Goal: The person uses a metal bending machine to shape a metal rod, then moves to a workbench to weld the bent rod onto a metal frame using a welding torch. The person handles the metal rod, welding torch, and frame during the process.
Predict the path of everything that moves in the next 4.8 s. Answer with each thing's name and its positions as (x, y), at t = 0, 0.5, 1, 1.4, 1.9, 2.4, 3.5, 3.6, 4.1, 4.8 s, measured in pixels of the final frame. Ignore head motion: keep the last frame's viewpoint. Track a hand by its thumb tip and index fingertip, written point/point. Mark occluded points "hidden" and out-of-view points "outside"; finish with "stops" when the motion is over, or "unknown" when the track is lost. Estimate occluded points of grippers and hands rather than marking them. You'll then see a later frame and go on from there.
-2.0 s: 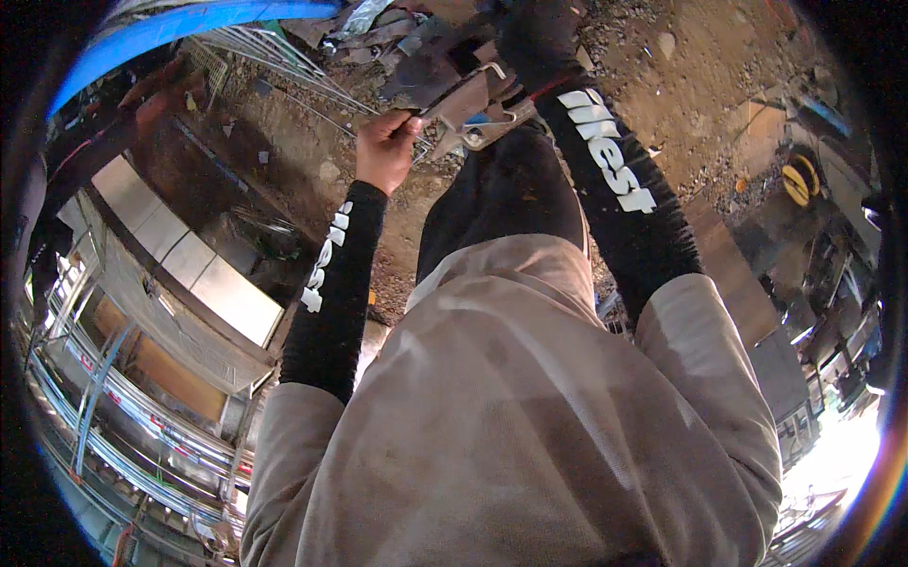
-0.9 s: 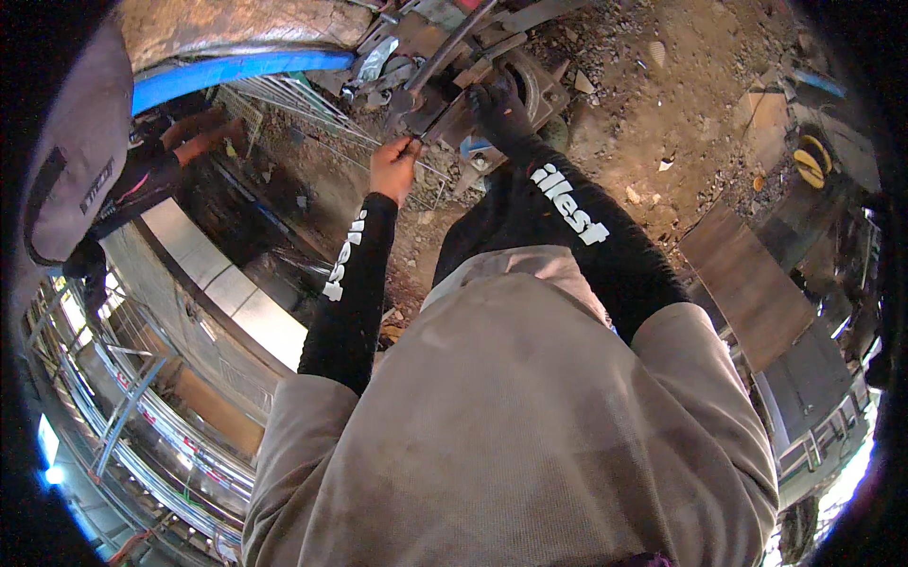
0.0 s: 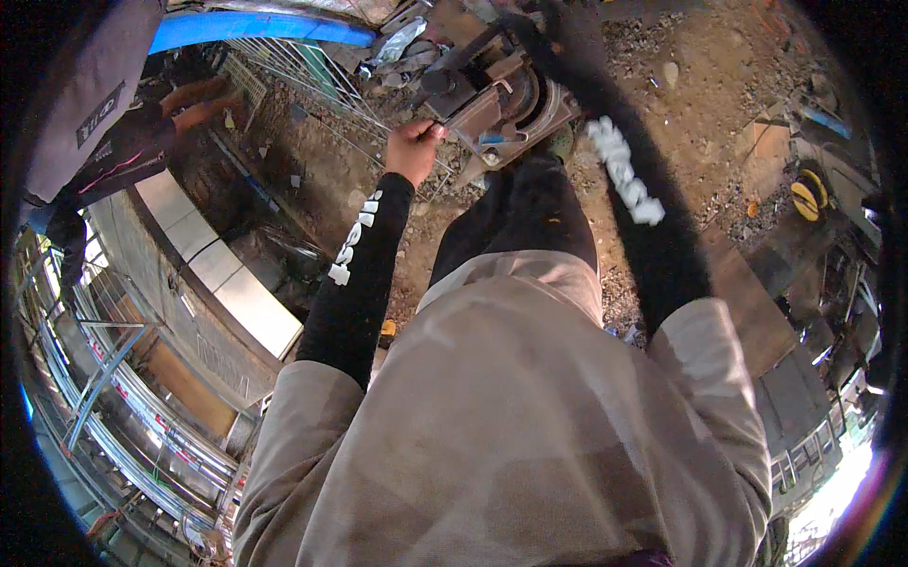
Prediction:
bent metal rod: (472, 102) (475, 103) (476, 103) (474, 104) (475, 105) (480, 109) (448, 120) stops
long flat steel bender lever: hidden hidden hidden hidden hidden hidden (564, 28) (567, 33) (613, 99) (601, 62)
round steel clamp handle: (475, 47) (472, 51) (486, 62) (485, 59) (486, 58) (486, 60) (446, 56) stops
left hand: (439, 128)/(442, 130) (442, 129)/(445, 130) (444, 131)/(446, 134) (445, 133)/(446, 132) (446, 136)/(446, 133) (450, 144)/(446, 147) (395, 10)/(371, 20) (399, 12)/(379, 24) outside outside/(399, 8)
right hand: (537, 38)/(537, 25) (518, 44)/(517, 31) (526, 55)/(527, 39) (530, 44)/(527, 26) (533, 41)/(530, 23) (535, 30)/(532, 13) (653, 26)/(658, 14) (652, 28)/(657, 16) (666, 114)/(669, 103) (653, 71)/(653, 59)

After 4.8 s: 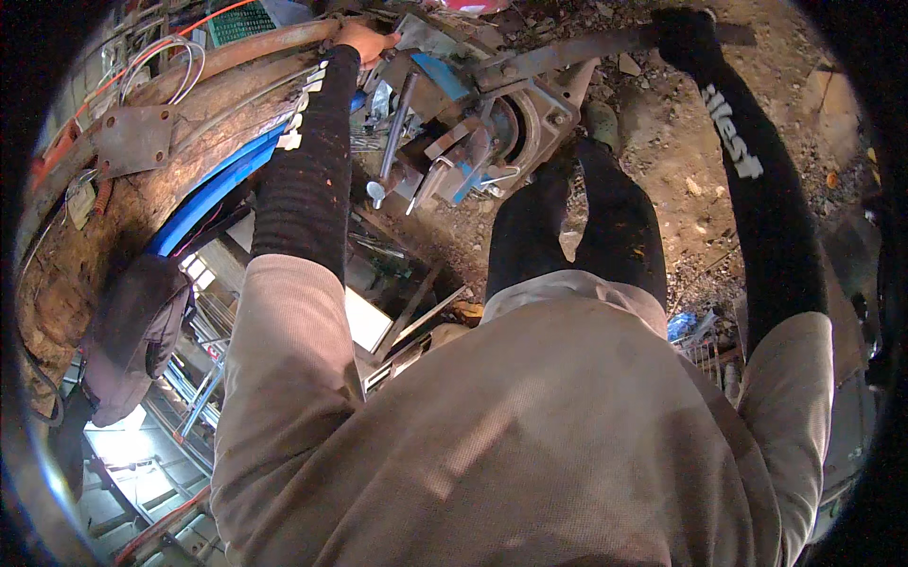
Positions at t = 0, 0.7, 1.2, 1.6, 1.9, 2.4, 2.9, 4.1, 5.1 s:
long flat steel bender lever: (603, 43) (599, 34) (600, 35) (598, 33) (599, 35) (599, 34) (598, 35) (616, 43) (633, 73)
left hand: (397, 39)/(374, 58) (391, 37)/(395, 44) (397, 43)/(375, 49) (377, 53)/(385, 42) (387, 49)/(381, 55) (387, 48)/(373, 53) (395, 65)/(384, 58) (390, 79)/(371, 78) (401, 82)/(393, 79)
right hand: (663, 40)/(660, 23) (653, 26)/(655, 13) (650, 25)/(656, 16) (649, 25)/(656, 18) (649, 25)/(658, 20) (648, 24)/(660, 23) (648, 30)/(660, 22) (701, 45)/(698, 32) (724, 100)/(728, 101)

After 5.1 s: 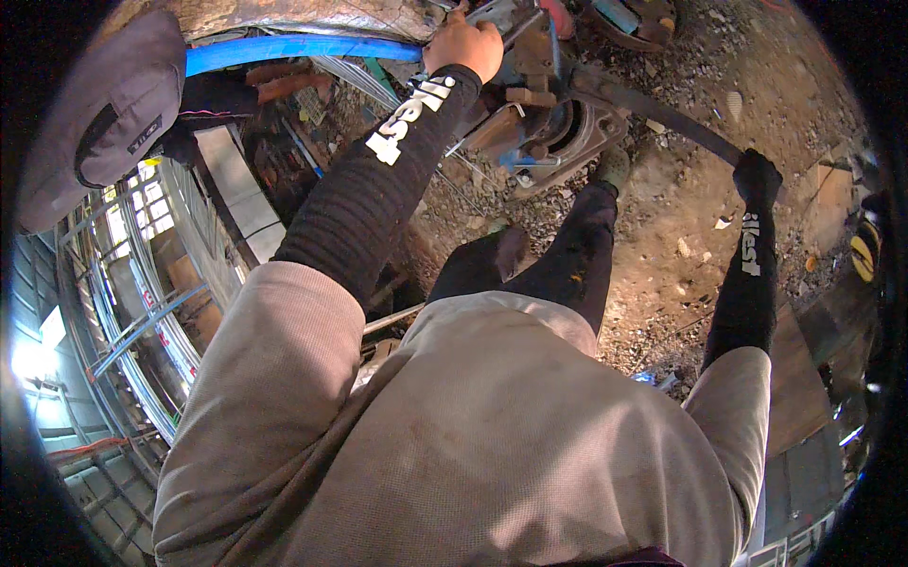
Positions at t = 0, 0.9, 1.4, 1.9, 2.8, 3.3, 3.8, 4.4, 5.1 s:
long flat steel bender lever: (670, 119) (669, 156) (661, 177) (649, 193) (623, 225) (605, 238) (590, 238) (620, 211) (627, 207)
left hand: (481, 43)/(470, 40) (500, 23)/(487, 28) (506, 3)/(493, 3) outside outside outside outside (552, 2)/(518, 10) (557, 20)/(519, 22)
right hand: (744, 159)/(746, 161) (727, 214)/(732, 215) (711, 236)/(716, 241) (692, 258)/(698, 261) (654, 280)/(661, 284) (633, 289)/(641, 292) (610, 291)/(618, 294) (641, 292)/(656, 286) (643, 290)/(660, 287)

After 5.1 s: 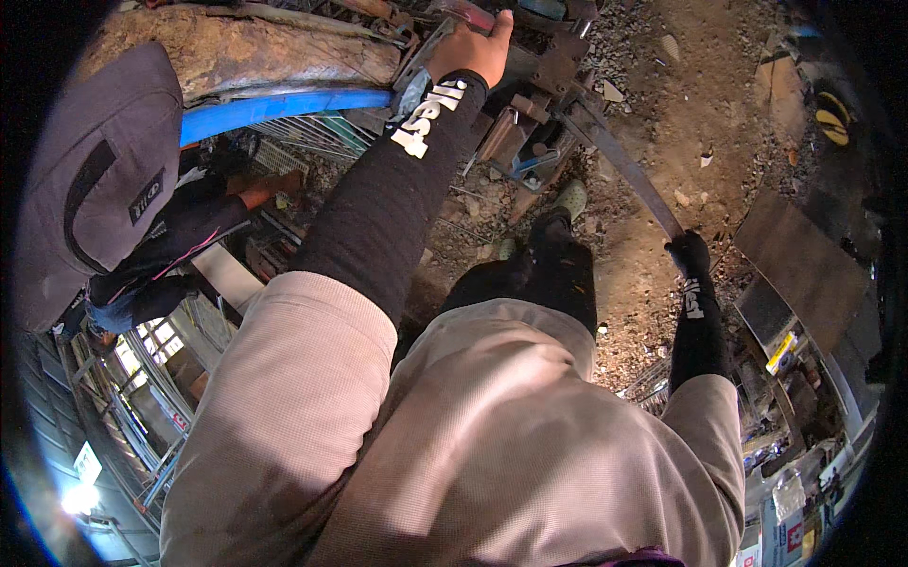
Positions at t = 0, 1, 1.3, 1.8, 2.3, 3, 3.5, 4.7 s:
bent metal rod: (482, 140) (482, 140) (482, 140) (482, 140) (482, 140) (498, 181) (510, 215) (493, 131)
long flat steel bender lever: (630, 173) (604, 235) (597, 240) (613, 211) (640, 118) stops
left hand: (514, 21)/(476, 36) outside/(486, 23) outside/(490, 5) (512, 5)/(482, 38) (518, 33)/(459, 37) (487, 37)/(443, 21) (505, 228)/(513, 234) (488, 154)/(478, 152)
right hand: (667, 248)/(680, 239) (645, 265)/(654, 264) (633, 272)/(643, 270) (644, 267)/(654, 264) (605, 171)/(612, 166) (571, 167)/(575, 155) (567, 199)/(557, 183) (527, 121)/(498, 103)

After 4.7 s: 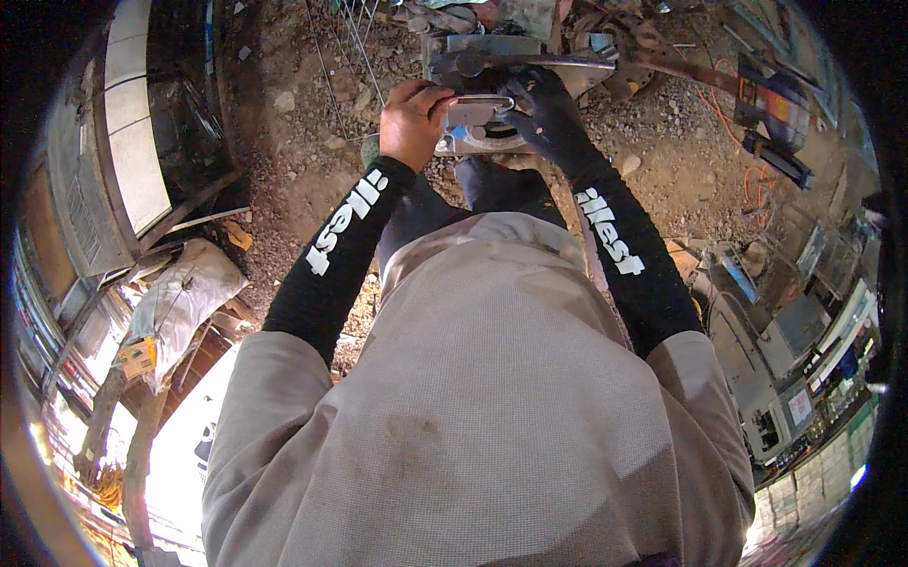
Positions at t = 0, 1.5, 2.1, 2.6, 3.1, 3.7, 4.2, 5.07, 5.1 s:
bent metal rod: (482, 96) (466, 97) (464, 97) (464, 98) (464, 94) (464, 94) (463, 95) (460, 144) (461, 151)
long flat steel bender lever: (598, 231) (598, 231) (598, 231) (598, 231) (598, 231) (598, 231) (580, 191) (614, 118) (613, 114)
round steel clamp handle: (542, 61) (542, 61) (542, 61) (542, 61) (521, 57) (530, 111) stops
left hand: (452, 100)/(446, 91) (385, 142)/(378, 138) (385, 142)/(380, 136) (413, 86)/(409, 74) (430, 75)/(439, 57) (403, 65)/(403, 45) (418, 96)/(421, 90) (390, 156)/(393, 145) (390, 161)/(393, 149)
right hand: (505, 113)/(508, 82) (502, 116)/(502, 80) (500, 118)/(503, 81) (605, 104)/(607, 86) (545, 39)/(552, 36) (611, 160)/(609, 154) (567, 230)/(591, 224) (640, 159)/(653, 146) (642, 154)/(654, 143)

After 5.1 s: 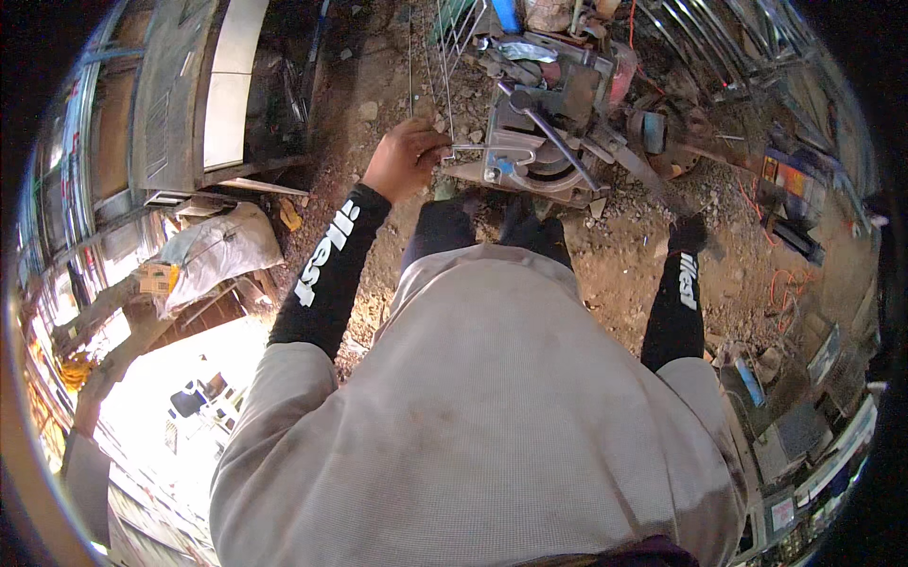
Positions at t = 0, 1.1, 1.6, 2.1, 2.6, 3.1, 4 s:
bent metal rod: (492, 146) (471, 380) (523, 420) (673, 447) (774, 436) (840, 371) (880, 287)
long flat steel bender lever: (647, 176) (682, 172) (682, 172) (682, 172) hidden hidden hidden
left hand: (439, 152)/(444, 144) (442, 310)/(448, 307) (492, 342)/(499, 341) (664, 385)/(669, 378) (780, 392)/(783, 387) (841, 339)/(842, 334) (870, 259)/(872, 255)
right hand: (671, 222)/(684, 214) (511, 373)/(518, 352) (540, 400)/(565, 388) (652, 419)/(679, 410) (745, 422)/(765, 419) (814, 377)/(825, 371) (862, 291)/(869, 282)

